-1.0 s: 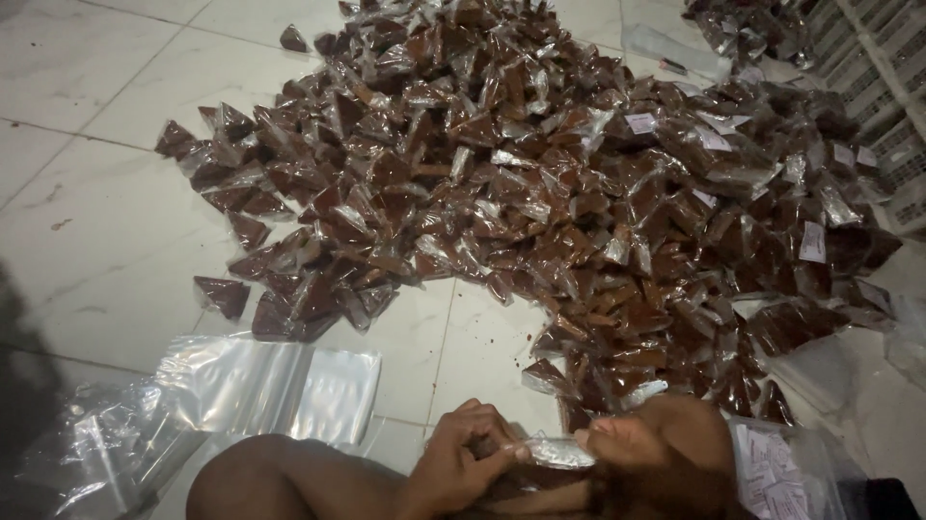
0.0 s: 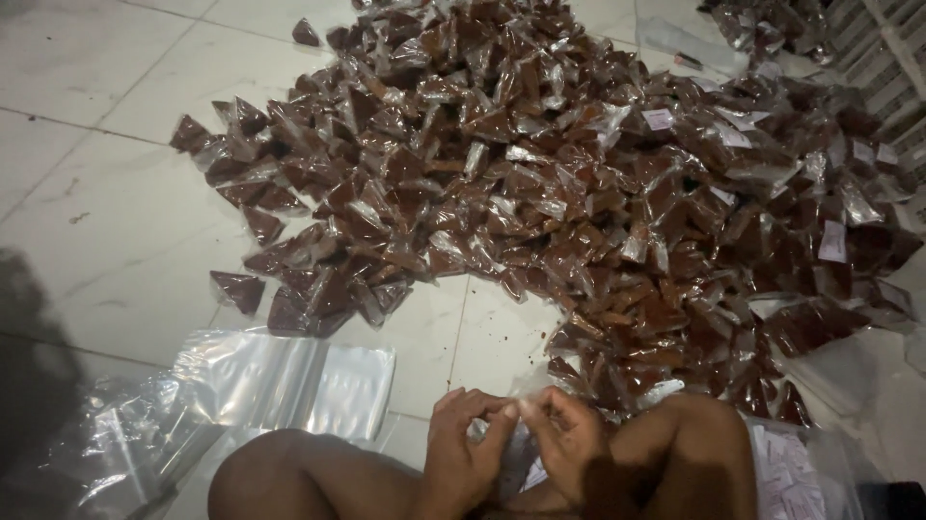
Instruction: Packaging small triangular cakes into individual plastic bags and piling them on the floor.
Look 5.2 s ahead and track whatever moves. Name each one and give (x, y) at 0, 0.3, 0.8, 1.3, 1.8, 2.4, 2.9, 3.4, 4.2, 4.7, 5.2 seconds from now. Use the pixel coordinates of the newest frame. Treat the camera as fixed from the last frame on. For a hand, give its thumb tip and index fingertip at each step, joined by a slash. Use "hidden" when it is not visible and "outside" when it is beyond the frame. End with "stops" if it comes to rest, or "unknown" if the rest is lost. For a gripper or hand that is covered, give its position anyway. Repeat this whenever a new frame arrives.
labelled plastic bag of cakes: (518, 451) (518, 451) (524, 448) (529, 446) (529, 443) (530, 443) (533, 443) (530, 448) (517, 451) (555, 458) (528, 405)
small pink and silver stapler: hidden hidden hidden hidden hidden hidden hidden (621, 381) (568, 409) (616, 402) (623, 390)
left hand: (511, 416)/(516, 415) (507, 413)/(515, 415) (515, 411)/(487, 366) (524, 421)/(526, 423) (521, 413)/(525, 424) (520, 411)/(521, 423) (522, 413)/(523, 423) (525, 411)/(528, 422) (560, 425)/(558, 426) (521, 465)/(514, 447) (514, 403)/(508, 390)
right hand: (525, 412)/(525, 409) (523, 416)/(524, 397) (534, 410)/(530, 396) (569, 400)/(561, 395) (669, 402)/(663, 376) (641, 377)/(644, 372) (577, 420)/(606, 397) (627, 381)/(617, 370) (582, 354)/(563, 371) (625, 334)/(622, 346) (549, 485)/(535, 427)

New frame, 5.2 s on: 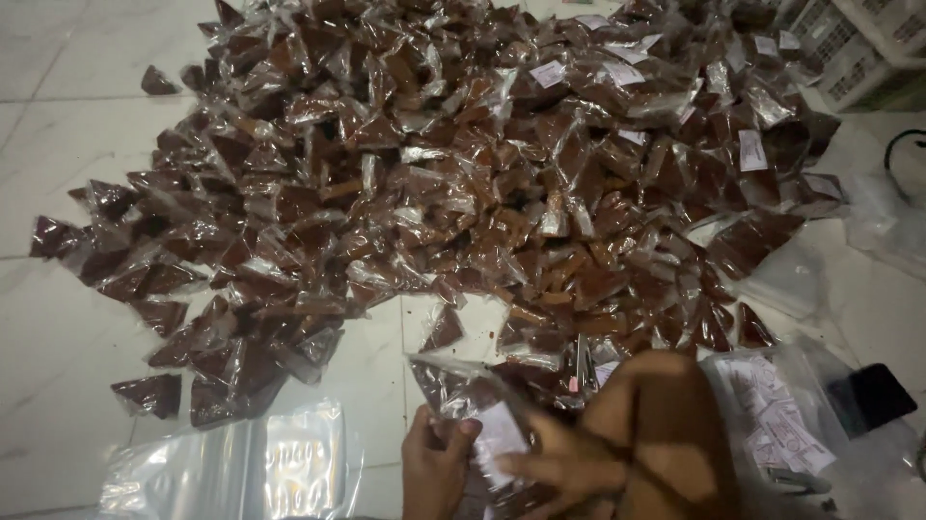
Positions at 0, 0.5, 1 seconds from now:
labelled plastic bag of cakes: (480, 429) (746, 52) hidden
wrapped triangular brown cake: hidden (537, 279) (444, 404)
left hand: (469, 428)/(462, 415) (473, 421)/(475, 418) (436, 409)/(454, 401)
right hand: (527, 501)/(502, 441) (525, 288)/(534, 260) (499, 448)/(491, 436)

